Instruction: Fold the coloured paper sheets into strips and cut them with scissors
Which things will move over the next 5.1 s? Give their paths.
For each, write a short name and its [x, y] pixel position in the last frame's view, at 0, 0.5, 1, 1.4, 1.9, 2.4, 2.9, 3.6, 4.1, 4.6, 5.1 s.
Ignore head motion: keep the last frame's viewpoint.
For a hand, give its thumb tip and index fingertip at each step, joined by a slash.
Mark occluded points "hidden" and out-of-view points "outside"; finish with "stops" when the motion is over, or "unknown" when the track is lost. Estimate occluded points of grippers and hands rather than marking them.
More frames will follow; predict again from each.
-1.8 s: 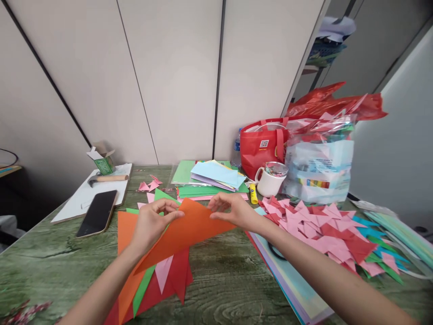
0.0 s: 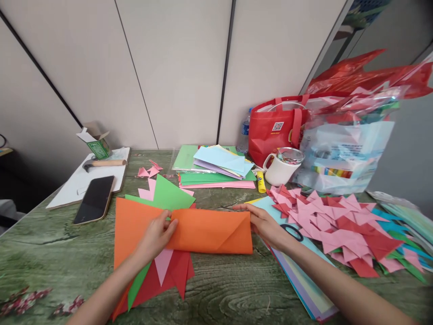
orange paper sheet: [208, 231] [211, 233] [214, 234] [215, 234] [216, 237] [216, 236] [217, 236] [217, 236] [215, 234] stops
left hand: [178, 220]/[171, 224] [180, 218]/[175, 221] [206, 258]/[215, 241] [202, 258]/[219, 241] [201, 261]/[212, 236] [202, 260]/[213, 234] [200, 264]/[212, 235] [202, 260]/[211, 235] [204, 258]/[212, 234] unknown
right hand: [241, 213]/[230, 210] [238, 220]/[238, 211] [239, 225]/[231, 212] [235, 226]/[232, 225] [236, 225]/[232, 224] [236, 225]/[232, 224] [235, 224]/[231, 222] [236, 224]/[233, 223] [240, 220]/[240, 221] [241, 218]/[241, 224] [242, 217]/[241, 222]

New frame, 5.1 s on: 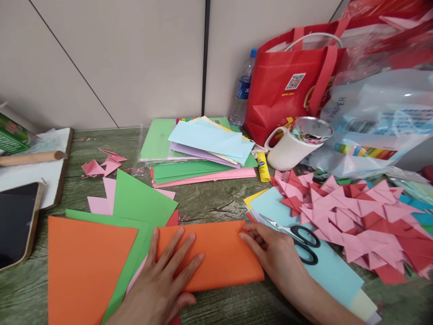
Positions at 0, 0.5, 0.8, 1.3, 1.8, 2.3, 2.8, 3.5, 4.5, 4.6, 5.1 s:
left hand: [195, 291]/[203, 257] [194, 291]/[204, 258] [195, 292]/[203, 258] [193, 299]/[203, 259] [192, 301]/[204, 260] [192, 300]/[203, 260] [199, 290]/[205, 256] [206, 275]/[206, 255] [200, 278]/[202, 238] [200, 281]/[202, 238] [205, 288]/[205, 244]
right hand: [244, 232]/[241, 233] [245, 232]/[241, 232] [244, 233]/[242, 233] [243, 236]/[242, 234] [244, 237]/[242, 234] [243, 237]/[242, 234] [244, 232]/[242, 231] [223, 257]/[210, 244] [210, 292]/[210, 292] [209, 293]/[210, 294] [261, 286]/[256, 293]

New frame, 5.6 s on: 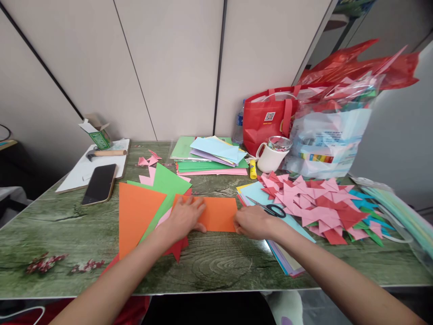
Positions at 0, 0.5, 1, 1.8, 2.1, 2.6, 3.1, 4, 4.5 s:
orange paper sheet: [206, 214] [204, 215] [205, 214] [201, 205] [212, 142] [214, 146] stops
orange paper sheet: [138, 212] [138, 212] [138, 212] [138, 212] [136, 213] [136, 215] [143, 212] [193, 210] [207, 222]
left hand: [206, 229]/[206, 210] [177, 228]/[192, 204] [172, 226]/[182, 199] [155, 208]/[150, 190] [156, 210]/[154, 194] [156, 212]/[157, 201] [137, 193]/[140, 200] [161, 190]/[161, 184] [169, 210]/[173, 214]
right hand: [242, 228]/[241, 232] [243, 229]/[241, 233] [247, 227]/[246, 231] [225, 219]/[214, 221] [236, 151]/[227, 147] [225, 175]/[213, 171] [212, 196]/[201, 192] [217, 234]/[209, 223] [213, 232]/[230, 224]

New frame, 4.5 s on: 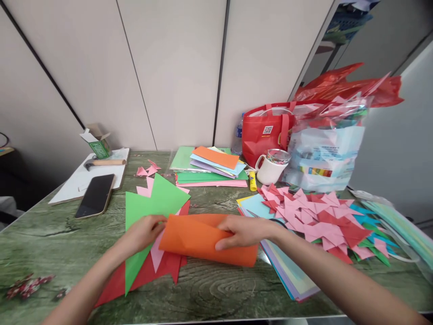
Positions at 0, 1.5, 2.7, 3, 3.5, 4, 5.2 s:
orange paper sheet: [208, 239] [202, 225] stops
left hand: [168, 225]/[172, 229] [197, 265]/[213, 237] [191, 243]/[199, 228] [190, 244]/[197, 229] [192, 242]/[192, 225] stops
right hand: [215, 251]/[233, 241] [224, 219]/[225, 220] [224, 225]/[224, 225] [224, 224]/[224, 227] [224, 223]/[224, 226] [224, 223]/[224, 227] [222, 221]/[224, 222]

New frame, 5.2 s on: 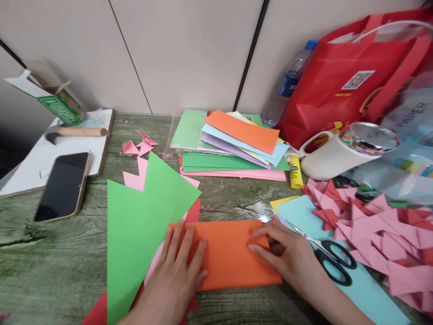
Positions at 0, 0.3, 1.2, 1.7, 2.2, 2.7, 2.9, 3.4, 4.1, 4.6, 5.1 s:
orange paper sheet: [223, 255] [222, 253] [222, 253] [222, 253] [222, 254] [222, 254] [221, 255] [222, 255] [221, 268] stops
left hand: [203, 267]/[204, 241] [204, 266]/[204, 241] [204, 264]/[204, 240] [205, 265]/[204, 239] [204, 266]/[204, 240] [205, 267]/[203, 239] [200, 265]/[211, 241] [216, 270]/[222, 241] [220, 284]/[215, 259] [219, 285]/[219, 248] [224, 291]/[219, 250]
right hand: [252, 242]/[252, 241] [256, 235]/[256, 239] [256, 233]/[255, 235] [259, 234]/[249, 231] [260, 234]/[251, 230] [260, 235]/[251, 230] [261, 234]/[253, 230] [260, 232]/[250, 234] [224, 278]/[223, 275] [248, 302]/[247, 295] [284, 308]/[280, 298]

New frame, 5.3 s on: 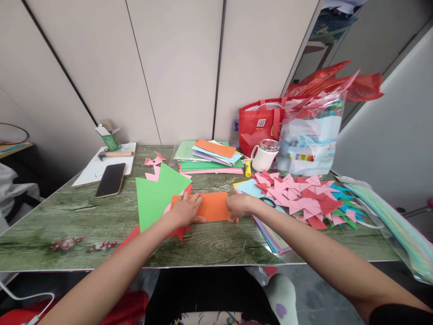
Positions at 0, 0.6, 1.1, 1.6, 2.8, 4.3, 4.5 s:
orange paper sheet: [202, 207] [199, 208] [196, 208] hidden [210, 144] stops
green paper sheet: [152, 200] [152, 200] [152, 200] [149, 208] [160, 190] [205, 206] [207, 206]
left hand: [205, 221]/[203, 205] [179, 225]/[193, 203] [173, 208]/[176, 187] [169, 204]/[167, 189] [150, 172]/[146, 181] [175, 216]/[187, 216] [177, 215]/[180, 224]
right hand: [234, 222]/[235, 223] [233, 222]/[234, 224] [229, 217]/[222, 215] unknown

